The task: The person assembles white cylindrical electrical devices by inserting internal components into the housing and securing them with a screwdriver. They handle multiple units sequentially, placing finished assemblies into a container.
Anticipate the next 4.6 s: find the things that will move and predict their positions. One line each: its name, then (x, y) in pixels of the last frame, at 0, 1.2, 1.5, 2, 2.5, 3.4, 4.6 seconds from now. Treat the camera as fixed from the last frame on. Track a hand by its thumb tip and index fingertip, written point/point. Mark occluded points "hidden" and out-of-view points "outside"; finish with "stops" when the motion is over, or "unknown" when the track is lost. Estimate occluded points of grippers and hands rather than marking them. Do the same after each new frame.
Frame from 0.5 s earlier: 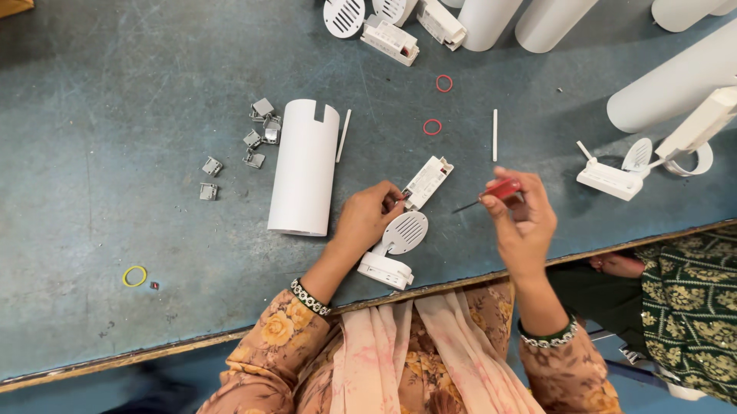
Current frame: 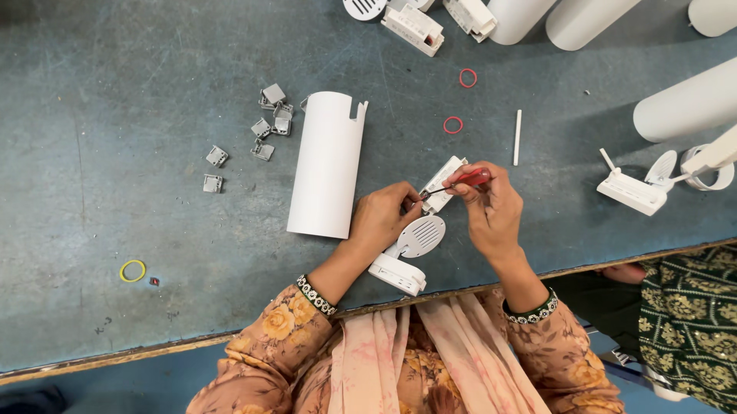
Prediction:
red-handled screwdriver: (463, 181) (460, 178) (463, 179) (461, 179) (462, 179) (476, 177) (511, 183)
white track adapter with round vented cap: (404, 258) (404, 258) (405, 259) (404, 259) (407, 258) (409, 252) (399, 233)
left hand: (421, 205)/(416, 201) (420, 204)/(416, 200) (420, 204)/(416, 201) (422, 203)/(417, 200) (426, 202)/(418, 200) (427, 201)/(422, 194) (406, 169)/(402, 166)
right hand: (461, 183)/(467, 169) (457, 181)/(465, 167) (458, 180)/(466, 167) (457, 180)/(465, 167) (456, 182)/(461, 170) (472, 177)/(479, 164) (493, 188)/(495, 173)

